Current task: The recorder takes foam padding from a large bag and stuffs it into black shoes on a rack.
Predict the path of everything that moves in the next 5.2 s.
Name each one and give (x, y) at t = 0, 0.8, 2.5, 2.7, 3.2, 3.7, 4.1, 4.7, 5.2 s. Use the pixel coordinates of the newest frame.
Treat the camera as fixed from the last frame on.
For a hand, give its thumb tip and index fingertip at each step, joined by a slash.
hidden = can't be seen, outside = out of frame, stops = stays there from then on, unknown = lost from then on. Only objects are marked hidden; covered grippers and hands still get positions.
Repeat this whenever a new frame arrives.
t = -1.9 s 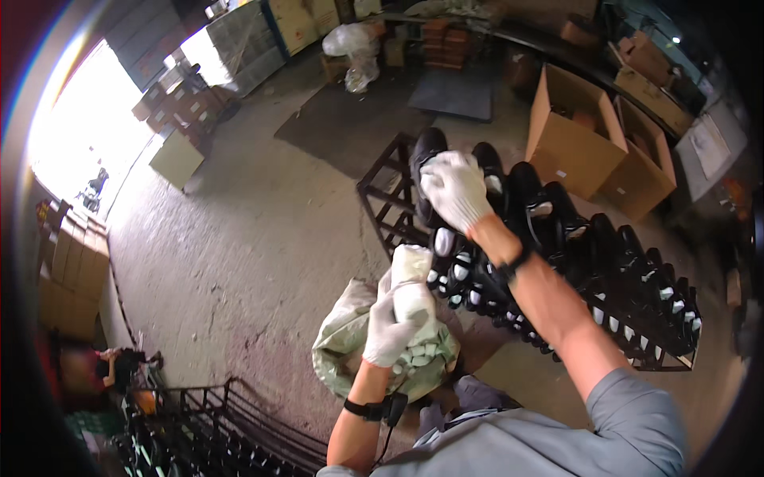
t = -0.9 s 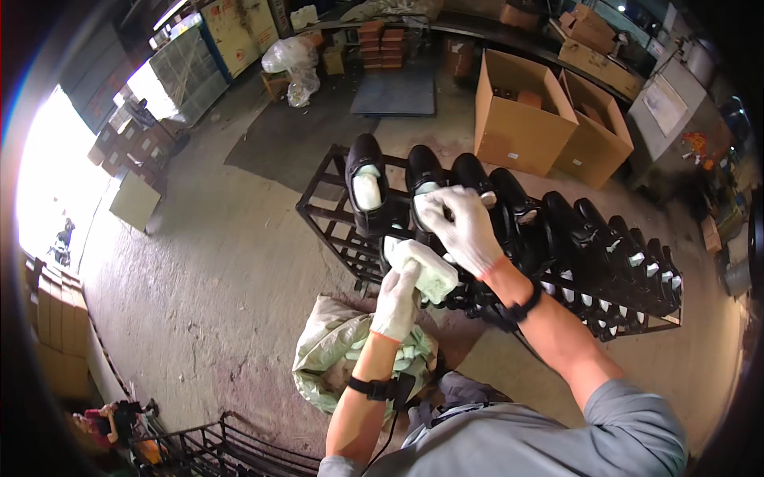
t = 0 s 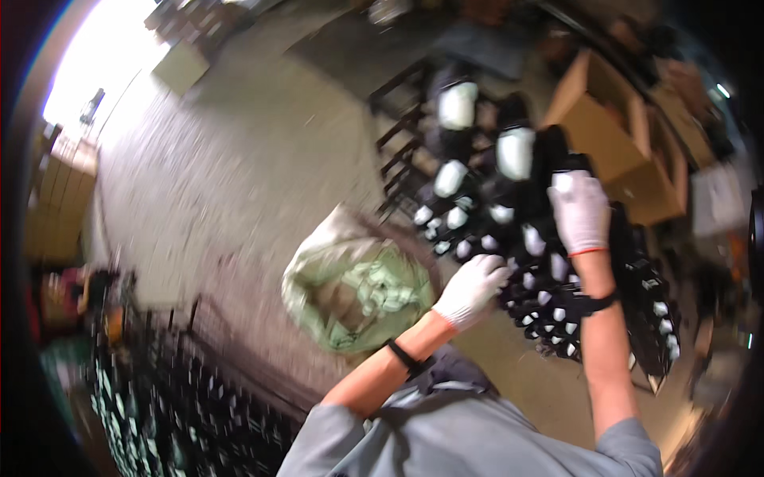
white foam pad: (562, 185) hidden (575, 200) stops
white foam pad: hidden hidden (601, 230) (596, 228) (585, 226) (608, 243) stops
white foam pad: hidden hidden (573, 323) (575, 300) (572, 302) (611, 316) (655, 299) (626, 268) (635, 284)
white foam pad: hidden hidden hidden hidden (541, 322) (566, 326) (604, 326) (581, 328) (569, 310)
left hand: (492, 287)/(510, 271) (367, 301)/(362, 305) (564, 353)/(587, 306) (570, 325)/(583, 283) (578, 326)/(580, 280) (605, 335)/(607, 295) (637, 340)/(637, 296) (603, 340)/(604, 317) (601, 331)/(600, 297)
right hand: (561, 184)/(572, 182) (364, 296)/(371, 280) (601, 242)/(600, 232) (595, 237)/(595, 230) (586, 222)/(586, 221) (605, 331)/(628, 294) (648, 312)/(667, 290) (627, 268)/(628, 268) (635, 282)/(640, 274)

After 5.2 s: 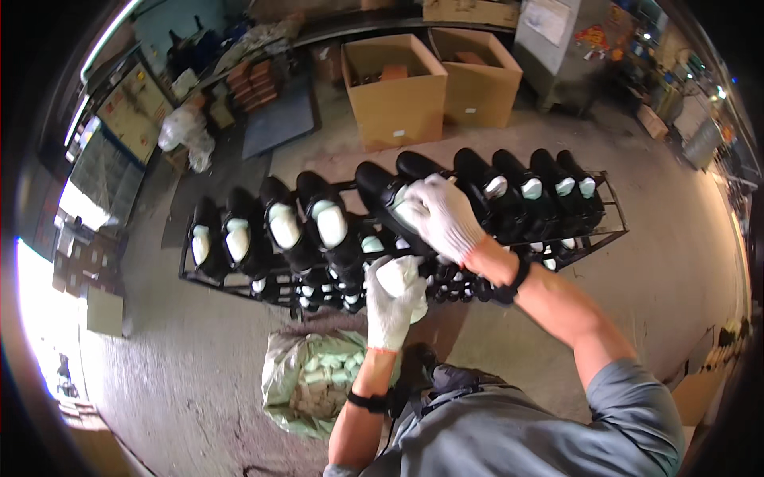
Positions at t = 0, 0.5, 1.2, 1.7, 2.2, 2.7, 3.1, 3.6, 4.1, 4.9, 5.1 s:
white foam pad: (403, 284) (494, 225) (467, 193) (465, 196) stops
white foam pad: hidden hidden hidden hidden hidden hidden (515, 245) (511, 171) (505, 186) (497, 208) (501, 207)
white foam pad: hidden hidden hidden hidden hidden hidden (458, 353) (483, 180) (485, 176) (489, 159) (484, 168)
left hand: (420, 282)/(393, 257) (490, 253)/(480, 217) (400, 364)/(399, 354) (379, 394)/(377, 391) (350, 377)/(341, 371) (348, 396)/(342, 386) (465, 364)/(463, 334) (486, 167)/(488, 167) (469, 161)/(480, 164) (492, 146)/(492, 147) (491, 157)/(483, 153)
right hand: (405, 212)/(412, 197) (502, 214)/(498, 190) (468, 183)/(471, 172) (504, 182)/(493, 165) (355, 376)/(350, 367) (347, 371)/(346, 362) (509, 243)/(515, 219) (510, 181)/(518, 160) (501, 187)/(508, 169) (495, 192)/(498, 189) (497, 191)/(497, 185)

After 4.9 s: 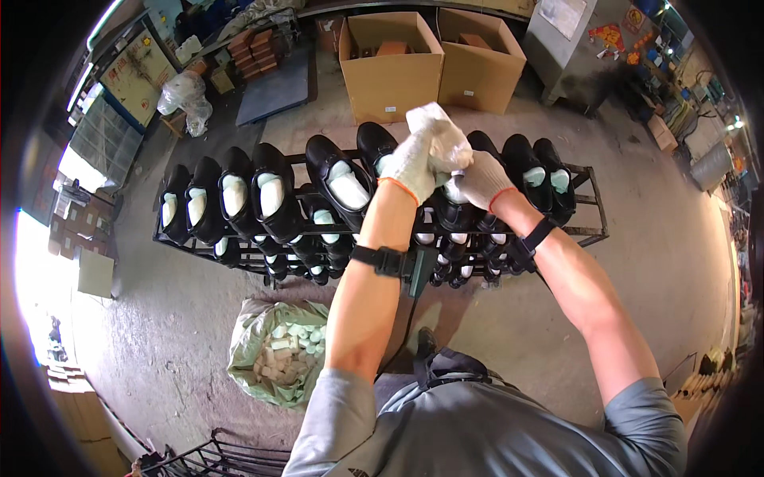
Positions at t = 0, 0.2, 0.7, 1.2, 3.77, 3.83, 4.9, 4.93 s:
white foam pad: (454, 191) (454, 190) (447, 176) stops
white foam pad: (439, 137) (428, 146) (489, 194) (548, 175) hidden hidden (491, 189) (491, 189)
left hand: (441, 123)/(445, 125) (433, 135)/(432, 131) (490, 219)/(476, 190) (503, 182)/(501, 163) (355, 333)/(350, 328) (347, 347)/(338, 343) (339, 356)/(338, 335) (355, 357)/(346, 327)
right hand: (453, 174)/(459, 172) (453, 173)/(454, 167) (506, 206)/(496, 157) (551, 170)/(557, 156) (414, 305)/(405, 292) (387, 329)/(379, 314) (337, 337)/(332, 317) (347, 332)/(344, 309)

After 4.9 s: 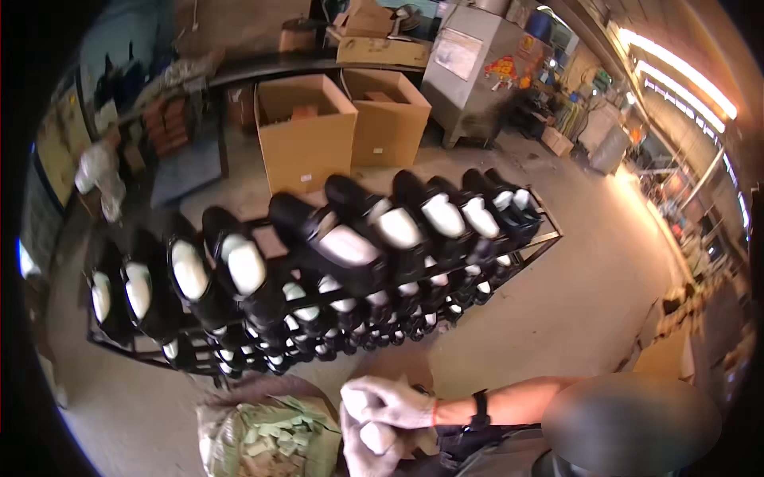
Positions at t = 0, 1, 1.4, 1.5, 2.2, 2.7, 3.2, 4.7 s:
white foam pad: (357, 401) (551, 201) (542, 201) (550, 199) (612, 180) (612, 180) hidden hidden
white foam pad: (377, 438) (488, 197) (496, 194) (493, 191) (569, 219) (529, 204) hidden hidden
left hand: (390, 435)/(363, 408) (482, 171)/(490, 176) (489, 163)/(494, 170) (494, 162)/(496, 171) (568, 232)/(567, 201) (510, 208)/(518, 202) (504, 198)/(501, 193) outside
right hand: (365, 413)/(350, 389) (506, 220)/(507, 208) (504, 211)/(502, 210) (495, 210)/(493, 211) (581, 198)/(563, 195) (530, 210)/(533, 199) (518, 208)/(513, 198) (238, 375)/(201, 354)

